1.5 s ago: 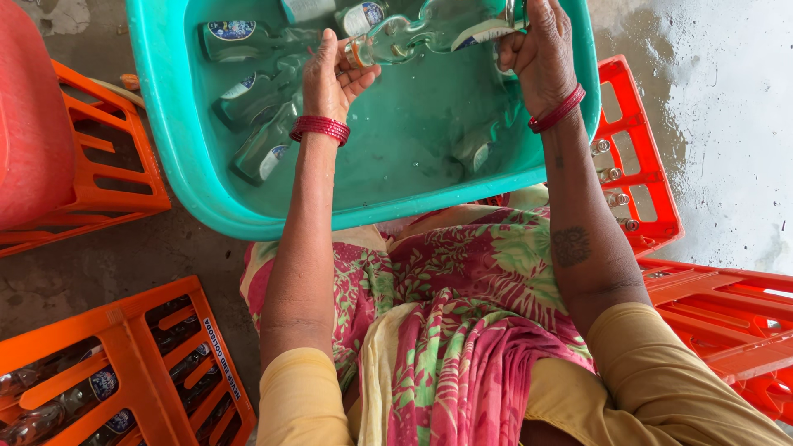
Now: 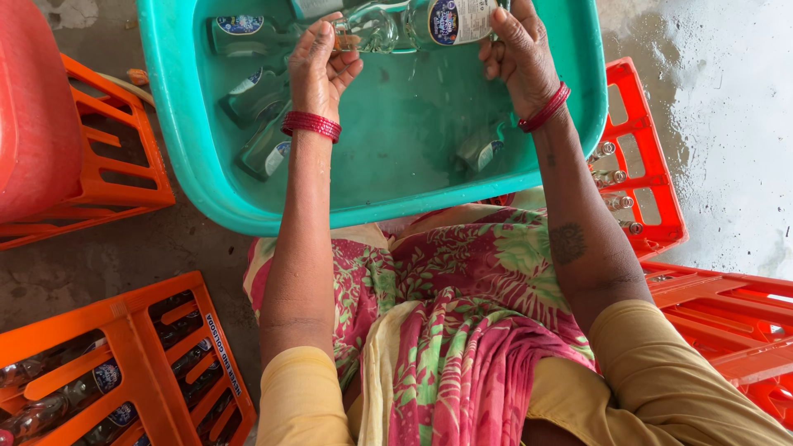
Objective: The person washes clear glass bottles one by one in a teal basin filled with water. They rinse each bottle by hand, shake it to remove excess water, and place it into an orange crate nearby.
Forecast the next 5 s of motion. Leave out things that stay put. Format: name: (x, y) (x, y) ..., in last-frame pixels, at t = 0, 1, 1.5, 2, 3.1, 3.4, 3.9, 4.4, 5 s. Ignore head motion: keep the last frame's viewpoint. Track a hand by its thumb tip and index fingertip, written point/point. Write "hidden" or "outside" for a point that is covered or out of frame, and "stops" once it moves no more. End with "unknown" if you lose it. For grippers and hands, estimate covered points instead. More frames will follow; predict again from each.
clear glass soda bottle: (419, 25) (441, 26) (416, 93) (404, 124) (399, 130) (399, 130) (383, 94) (367, 50) (447, 25)
left hand: (323, 26)/(336, 20) (351, 37)/(366, 38) (355, 83)/(364, 75) (344, 124)/(359, 112) (338, 120)/(350, 107) (347, 123)/(353, 106) (330, 73)/(329, 51) (302, 30)/(296, 16) (368, 50)/(366, 29)
right hand: (499, 15)/outside (542, 9)/(527, 15) (446, 108)/(455, 63) (445, 146)/(442, 102) (448, 150)/(443, 113) (446, 152)/(438, 111) (421, 135)/(422, 88) (432, 54)/(429, 27) outside

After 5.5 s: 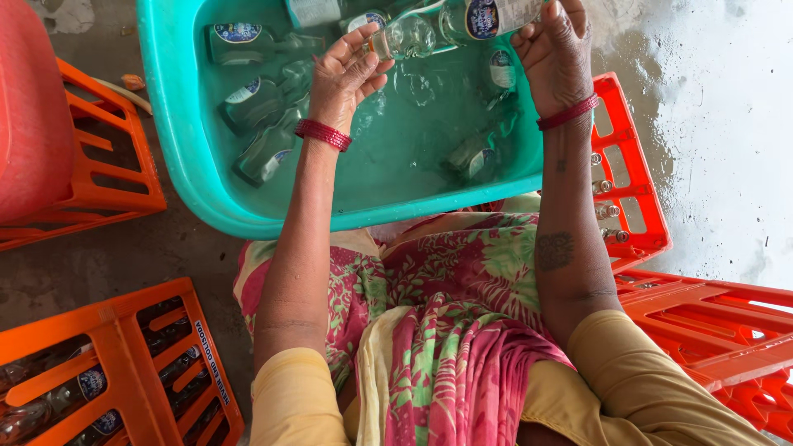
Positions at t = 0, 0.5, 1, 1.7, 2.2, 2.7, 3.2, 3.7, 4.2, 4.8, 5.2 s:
clear glass soda bottle: (458, 25) (468, 23) (468, 22) (384, 39) (418, 34) (429, 34) (440, 31) (442, 30) (434, 45) (435, 49) (436, 52)
left hand: (376, 57)/(373, 30) (387, 59)/(387, 33) (391, 57)/(389, 22) (299, 19)/(307, 21) (333, 40)/(343, 40) (345, 45)/(354, 45) (365, 44)/(365, 34) (386, 57)/(375, 25) (360, 49)/(366, 48) (361, 62)/(365, 53) (362, 63)/(367, 60)
right hand: (557, 9)/outside (571, 9)/outside outside (460, 46)/(450, 13) (504, 11)/outside (519, 6)/outside (528, 3)/outside outside/(497, 3) (511, 21)/outside (509, 22)/(499, 18) (516, 19)/(505, 10)

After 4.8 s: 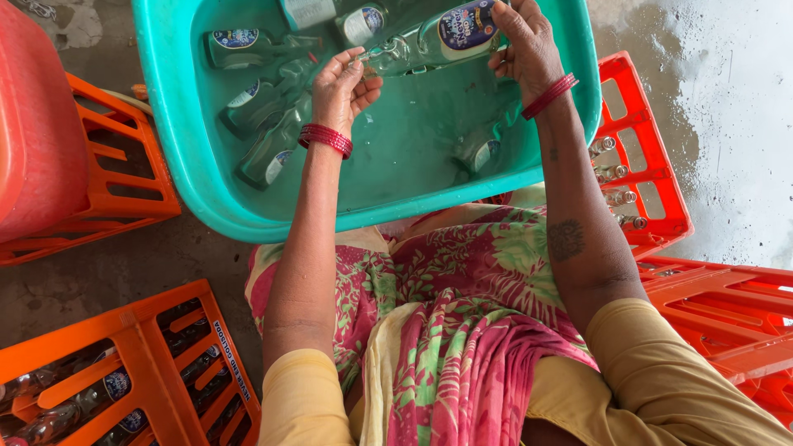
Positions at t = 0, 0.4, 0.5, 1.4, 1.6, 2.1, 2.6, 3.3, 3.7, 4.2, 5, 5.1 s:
clear glass soda bottle: (431, 41) (432, 44) (432, 44) (405, 43) (413, 36) (426, 39) (431, 39) (425, 38) (390, 57) (385, 39) (407, 106) (402, 114)
left hand: (358, 59)/(362, 49) (359, 60)/(365, 56) (357, 59)/(364, 57) (327, 36)/(332, 41) (331, 39)/(341, 43) (344, 46)/(355, 52) (350, 49)/(359, 52) (354, 54)/(352, 39) (334, 46)/(314, 27) (342, 54)/(309, 14) (364, 97)/(372, 77) (361, 107)/(371, 90)
right hand: (505, 8)/(496, 4) (511, 4)/outside (513, 4)/outside (467, 33)/(463, 8) (480, 15)/outside (493, 6)/outside (494, 9)/outside (467, 54)/(488, 8) (453, 87)/(446, 20) (436, 77)/(435, 5) (434, 126)/(433, 80) (437, 133)/(434, 85)

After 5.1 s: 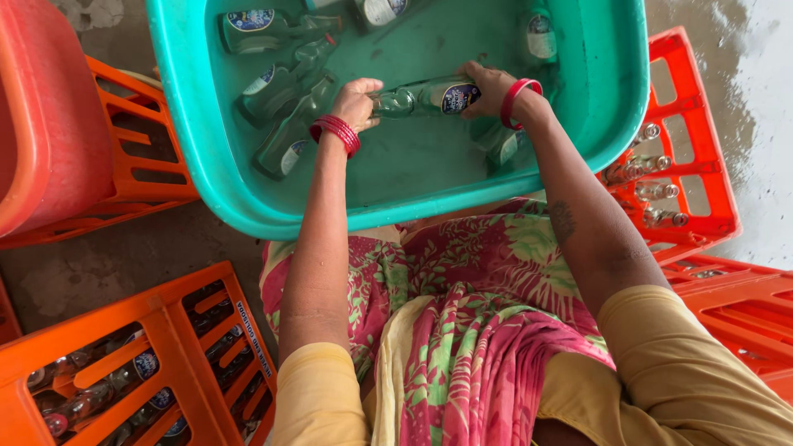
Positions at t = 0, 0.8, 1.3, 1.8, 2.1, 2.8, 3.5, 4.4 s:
clear glass soda bottle: (421, 99) (420, 110) (420, 112) (420, 112) (420, 113) (420, 113) (395, 42) (425, 36)
left hand: (378, 91)/(389, 74) (364, 114)/(372, 86) (360, 113)/(369, 84) (360, 114)/(369, 85) (360, 114)/(369, 85) (365, 115)/(371, 88) (348, 42)/(334, 11) (357, 45)/(346, 10)
right hand: (458, 119)/(455, 68) (466, 127)/(462, 86) (466, 127)/(460, 87) (467, 129)/(461, 91) (466, 129)/(461, 91) (464, 130)/(460, 89) (447, 67)/(461, 21) (491, 3)/outside

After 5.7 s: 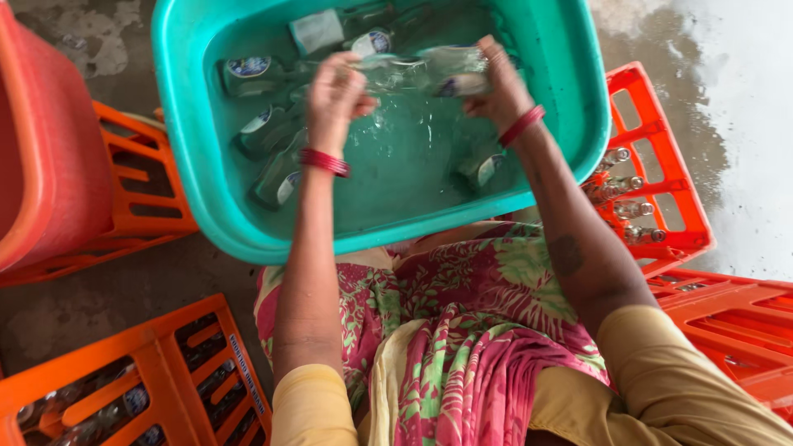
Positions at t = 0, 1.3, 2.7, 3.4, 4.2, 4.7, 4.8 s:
clear glass soda bottle: (419, 72) (442, 43) (420, 52) (427, 59) (412, 60) (421, 61) (421, 63)
left hand: (353, 74)/(352, 59) (358, 68)/(364, 56) (337, 69)/(350, 71) (341, 72)/(356, 79) (344, 67)/(343, 50) (347, 74)/(355, 75) (349, 77)/(357, 78)
right hand: (479, 43)/(464, 52) (524, 33)/outside (491, 52)/(486, 21) (512, 48)/(514, 12) (494, 40)/(473, 59) (491, 41)/(482, 51) (491, 41)/(485, 52)

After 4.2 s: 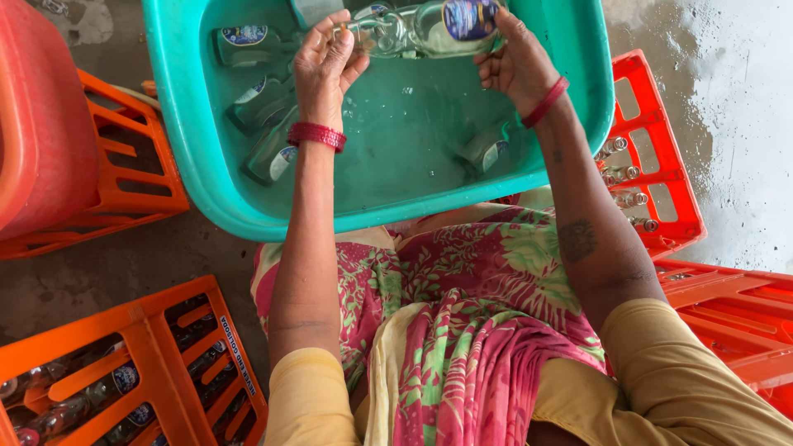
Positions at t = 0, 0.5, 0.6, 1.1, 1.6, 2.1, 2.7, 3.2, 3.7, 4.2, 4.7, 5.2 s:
clear glass soda bottle: (419, 30) (428, 32) (428, 34) (428, 41) (417, 31) (399, 47) (415, 46) (417, 48) (419, 48) (419, 49) (413, 23) (402, 22)
left hand: (348, 32)/(346, 15) (350, 43)/(357, 46) (352, 47)/(360, 49) (355, 51)/(362, 55) (351, 28)/(350, 18) (320, 33)/(322, 28) (334, 48)/(341, 54) (339, 51)/(346, 55) (344, 52)/(351, 58) (343, 51)/(360, 64) (314, 37)/(335, 20) (313, 31)/(318, 13)
right hand: (506, 11)/(482, 33) (503, 10)/(493, 23) (504, 10)/(496, 24) (502, 15)/(496, 18) (501, 9)/(468, 32) (467, 42)/(457, 20) (490, 26)/(478, 19) (493, 27)/(485, 19) (493, 25)/(490, 19) (492, 20)/(491, 15) outside/(486, 5) outside/(468, 6)

